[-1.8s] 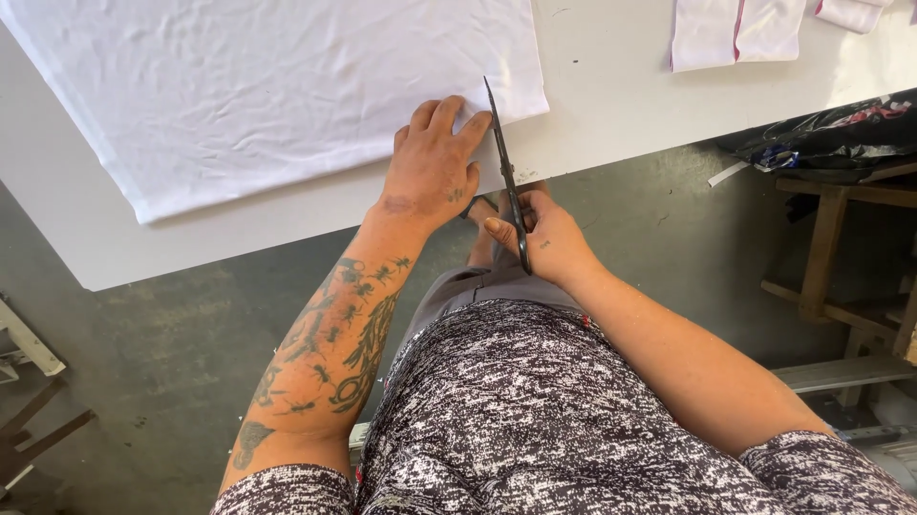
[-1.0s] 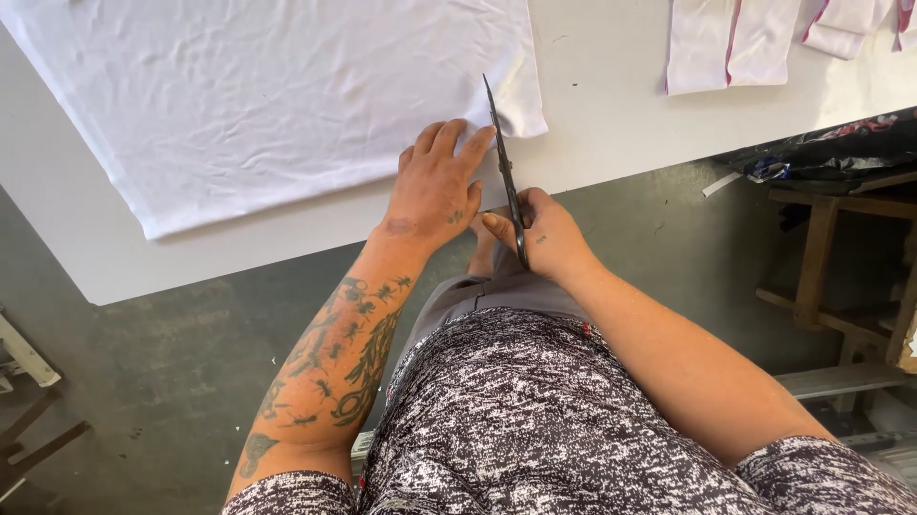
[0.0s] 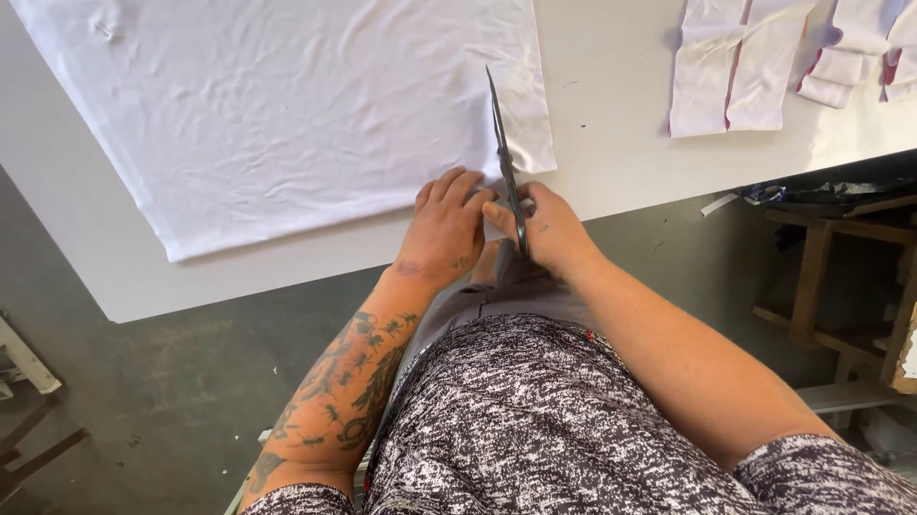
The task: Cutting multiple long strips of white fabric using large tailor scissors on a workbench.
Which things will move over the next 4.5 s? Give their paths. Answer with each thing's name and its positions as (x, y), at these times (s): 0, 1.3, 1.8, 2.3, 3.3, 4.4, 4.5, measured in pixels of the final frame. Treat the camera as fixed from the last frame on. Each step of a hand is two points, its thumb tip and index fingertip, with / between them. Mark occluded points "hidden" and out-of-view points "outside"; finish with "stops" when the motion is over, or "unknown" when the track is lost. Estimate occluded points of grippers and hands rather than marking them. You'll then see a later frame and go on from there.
large black tailor scissors: (504, 157) (487, 84) (481, 55) (481, 51) (474, 9) outside outside
left hand: (477, 219)/(488, 198) (474, 234)/(490, 206) (476, 224)/(491, 198) (375, 116)/(361, 77) (314, 54)/(292, 6) (367, 76)/(345, 41) (366, 76)/(345, 42)
right hand: (480, 205)/(506, 200) (454, 120)/(491, 140) (448, 89)/(486, 115) (451, 81)/(484, 110) (438, 47)/(479, 78) outside/(473, 34) (433, 2)/(473, 31)

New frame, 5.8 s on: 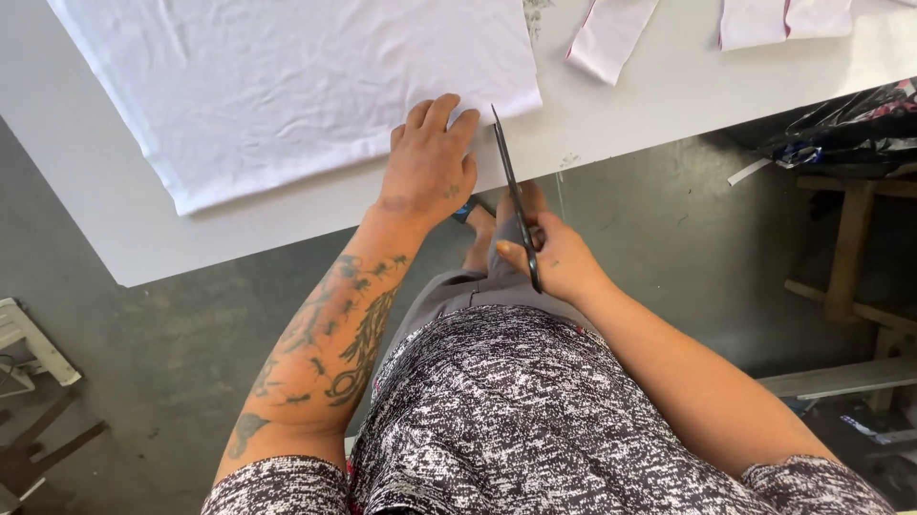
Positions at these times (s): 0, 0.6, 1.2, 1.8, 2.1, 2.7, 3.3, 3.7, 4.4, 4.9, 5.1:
large black tailor scissors: (514, 195) (501, 172) (502, 172) (493, 139) (485, 103) (475, 67) (463, 22) (461, 9) outside outside outside
folded white fabric sheet: (308, 72) (308, 72) (308, 72) (302, 73) (297, 71) (299, 66) (293, 60) (293, 59) (300, 72) stops
left hand: (461, 157)/(473, 120) (457, 160)/(477, 121) (465, 163)/(478, 121) (460, 162)/(477, 126) (456, 166)/(471, 144) (455, 175)/(467, 157) (452, 177)/(469, 162) (456, 181)/(470, 161) (327, 15)/outside (329, 5)/outside (330, 9)/outside
right hand: (498, 245)/(517, 225) (480, 224)/(501, 210) (484, 219)/(505, 215) (471, 185)/(498, 192) (458, 144)/(491, 154) (443, 106)/(480, 123) (432, 64)/(473, 91) (428, 52)/(471, 82) outside/(459, 26) outside/(450, 6) outside

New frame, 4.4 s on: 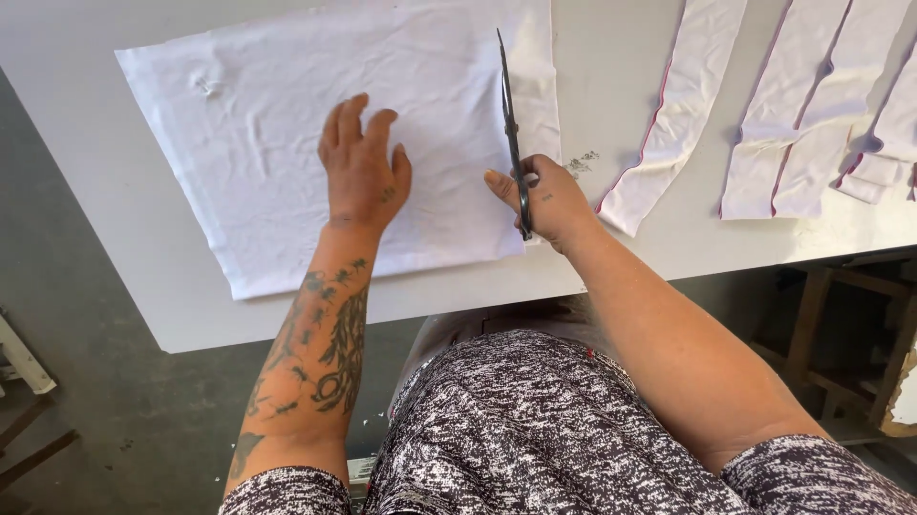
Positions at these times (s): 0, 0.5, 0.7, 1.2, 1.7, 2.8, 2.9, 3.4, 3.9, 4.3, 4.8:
large black tailor scissors: (512, 132) (507, 110) (506, 102) (506, 85) (505, 57) (518, 331) (507, 321) (489, 299) (489, 296) (491, 295) (487, 274)
folded white fabric sheet: (341, 146) (341, 146) (341, 146) (341, 146) (341, 146) (341, 146) (341, 146) (341, 146) (341, 146) (341, 146) (345, 169)
left hand: (396, 151)/(391, 117) (397, 140)/(386, 116) (397, 143)/(386, 117) (399, 145)/(389, 122) (401, 146)/(392, 121) (447, 269)/(451, 240) (450, 278)/(456, 247) (456, 287)/(471, 253) stops
right hand: (483, 170)/(512, 181) (477, 145)/(505, 163) (478, 140)/(504, 157) (479, 131)/(508, 144) (476, 102)/(507, 121) (499, 380)/(519, 351) (484, 367)/(506, 340) (465, 345)/(493, 320) (465, 340)/(491, 318) (472, 337)/(492, 323) (467, 315)/(489, 307)

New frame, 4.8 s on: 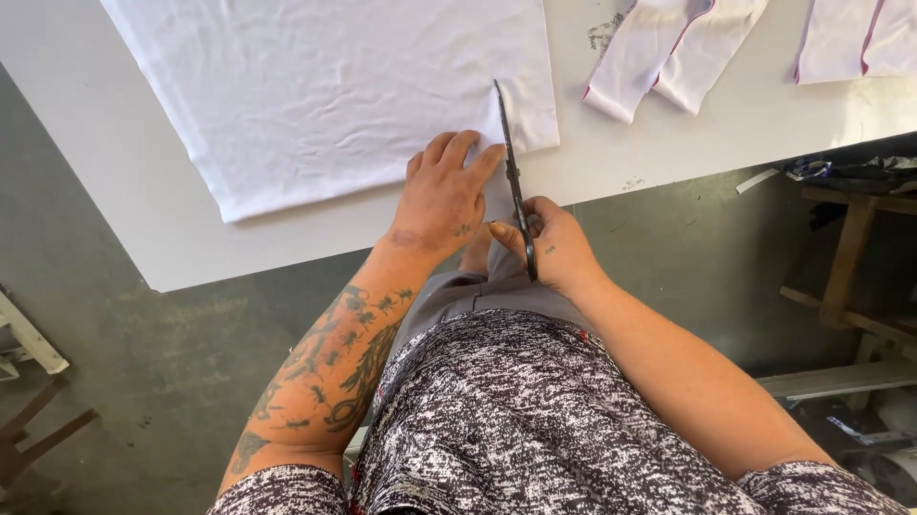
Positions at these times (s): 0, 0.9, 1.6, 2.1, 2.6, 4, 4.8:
large black tailor scissors: (513, 176) (501, 122) (492, 77) (487, 45) (479, 5) outside outside
folded white fabric sheet: (341, 83) (329, 68) stops
left hand: (473, 190)/(497, 152) (429, 135)/(436, 100) (421, 84)/(384, 40) (418, 96)/(385, 44) (421, 98)/(387, 50) (423, 107)/(395, 55) (425, 108)/(400, 49)
right hand: (492, 222)/(516, 220) (471, 163)/(503, 174) (467, 126)/(499, 136) (455, 89)/(492, 109) (445, 50)/(485, 77) outside/(474, 24) outside

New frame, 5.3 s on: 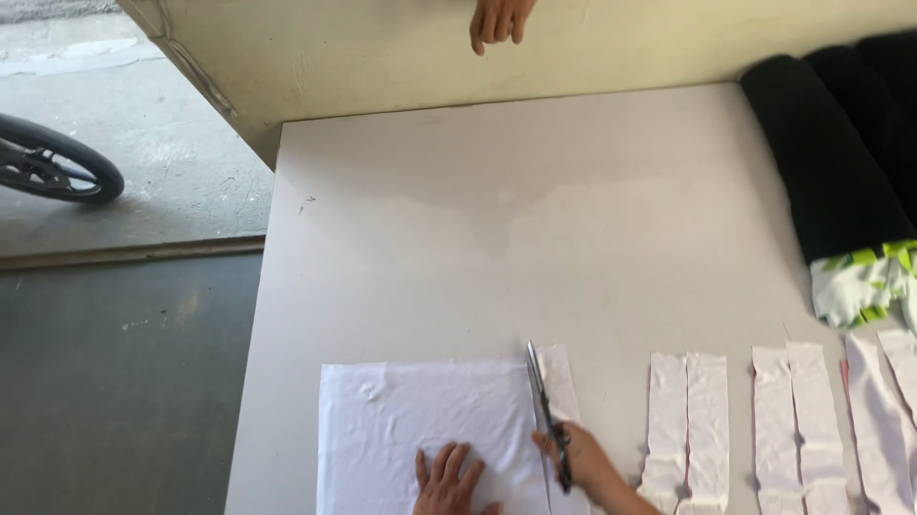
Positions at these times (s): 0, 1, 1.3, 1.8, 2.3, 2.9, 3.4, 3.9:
large black tailor scissors: (547, 415) outside outside outside outside outside outside outside
left hand: (503, 503)/(479, 465) outside outside outside outside stops
right hand: (532, 431)/(545, 441) outside outside outside outside outside outside outside

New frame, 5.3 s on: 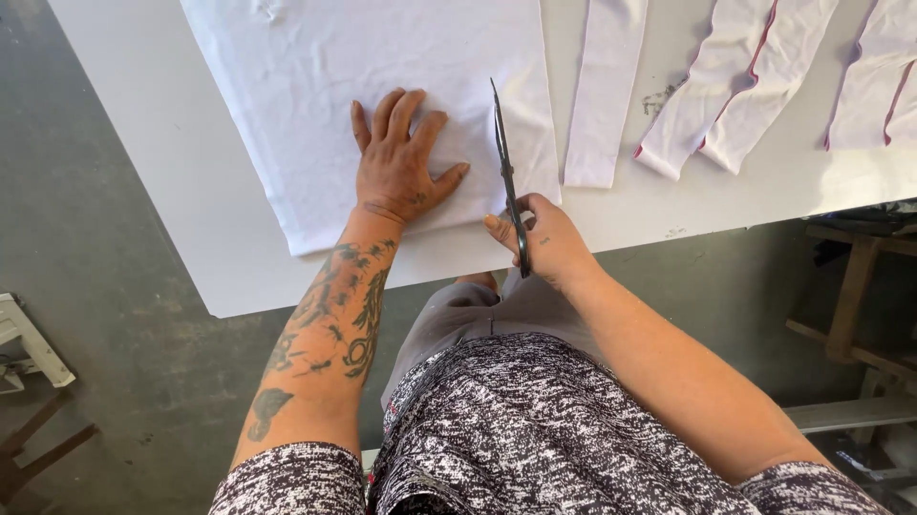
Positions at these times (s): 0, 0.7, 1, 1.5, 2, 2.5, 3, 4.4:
large black tailor scissors: (507, 173) (498, 132) (500, 135) (493, 100) (487, 66) (485, 40) (483, 26) (546, 217)
left hand: (463, 165)/(441, 120) (459, 174)/(440, 124) (460, 174)/(441, 124) (461, 175)/(441, 128) (461, 178)/(442, 130) (461, 182)/(444, 132) (462, 183)/(443, 132) (456, 162)/(439, 123)
right hand: (484, 217)/(508, 220) (469, 173)/(501, 182) (470, 177)/(500, 185) (461, 143)/(493, 154) (456, 106)/(491, 125) (453, 82)/(489, 100) (454, 73)/(486, 90) (533, 253)/(541, 253)

